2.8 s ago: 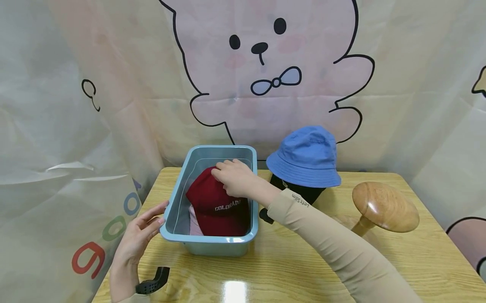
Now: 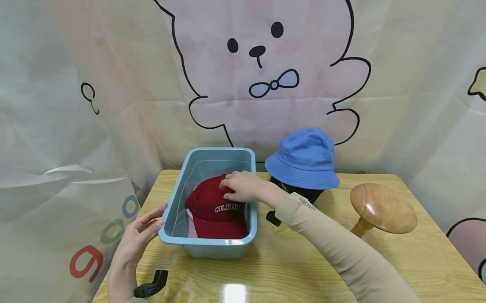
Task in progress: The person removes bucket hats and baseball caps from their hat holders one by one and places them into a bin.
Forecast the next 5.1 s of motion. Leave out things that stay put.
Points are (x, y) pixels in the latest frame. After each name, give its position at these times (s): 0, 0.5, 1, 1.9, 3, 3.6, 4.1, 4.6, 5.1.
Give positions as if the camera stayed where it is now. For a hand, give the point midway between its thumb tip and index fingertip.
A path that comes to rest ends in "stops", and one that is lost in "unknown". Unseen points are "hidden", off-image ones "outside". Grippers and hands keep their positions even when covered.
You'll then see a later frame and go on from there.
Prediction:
right hand: (225, 194) (233, 185) (244, 175) (265, 156) (302, 138) (313, 134) (316, 136) (319, 137) (321, 137)

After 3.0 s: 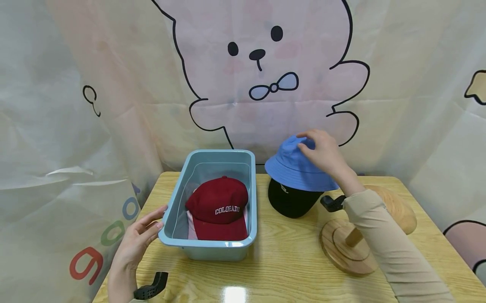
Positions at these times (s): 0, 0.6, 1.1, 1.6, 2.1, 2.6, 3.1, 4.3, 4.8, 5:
blue bucket hat: (303, 163) (303, 163) (303, 163) (303, 162) (303, 161) (303, 162) (305, 161) (318, 150) (323, 143) (323, 141)
right hand: (302, 140) (313, 136) (316, 139) (318, 139) (321, 140) (322, 141) (326, 138) (347, 129) (354, 123) (354, 121)

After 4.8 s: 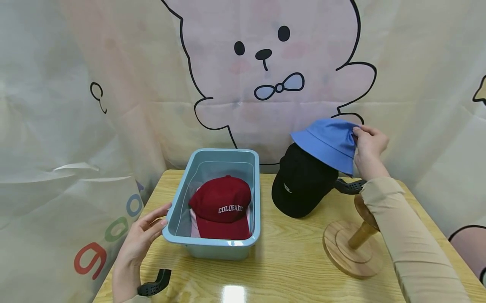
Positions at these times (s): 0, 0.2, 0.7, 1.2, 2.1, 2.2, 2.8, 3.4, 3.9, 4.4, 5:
blue bucket hat: (329, 145) (329, 142) (327, 141) (321, 141) (323, 134) (325, 130) (312, 131) (288, 138) (271, 145) (253, 157) (236, 170)
right hand: (360, 125) (360, 123) (358, 118) (352, 116) (359, 105) (362, 102) (347, 100) (320, 105) (300, 111) (280, 124) (258, 138)

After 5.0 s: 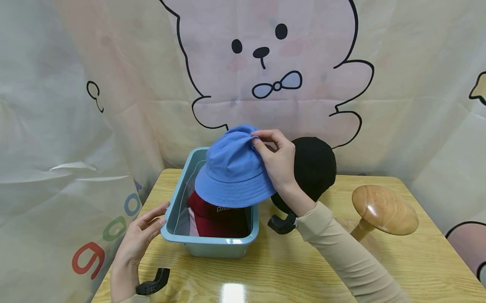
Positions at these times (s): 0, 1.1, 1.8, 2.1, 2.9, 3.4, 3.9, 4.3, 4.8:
blue bucket hat: (234, 169) (212, 191) (212, 193) (215, 192) (216, 195) (213, 195) (215, 196) stops
right hand: (256, 137) (223, 161) (225, 166) (231, 167) (233, 174) (218, 179) (220, 188) (225, 196) (226, 200)

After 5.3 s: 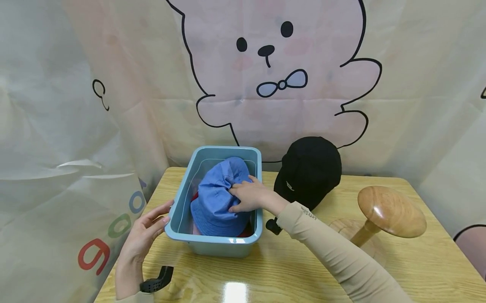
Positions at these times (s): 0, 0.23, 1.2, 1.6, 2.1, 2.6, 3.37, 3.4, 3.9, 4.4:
right hand: (231, 202) (232, 200) (249, 185) (257, 179) (269, 171) (283, 158) (293, 159) (293, 159) (301, 156) (303, 155)

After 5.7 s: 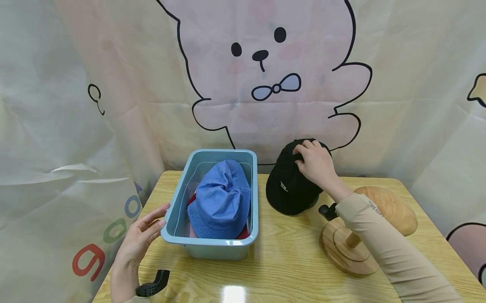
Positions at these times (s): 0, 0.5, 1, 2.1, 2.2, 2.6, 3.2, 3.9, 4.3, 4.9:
black baseball cap: (294, 178) (289, 177) (289, 173) (289, 162) (289, 162) (289, 166) (287, 173) (294, 186) hidden hidden
right hand: (299, 158) (303, 150) (309, 141) (311, 133) (311, 132) (307, 133) (302, 136) (302, 140) stops

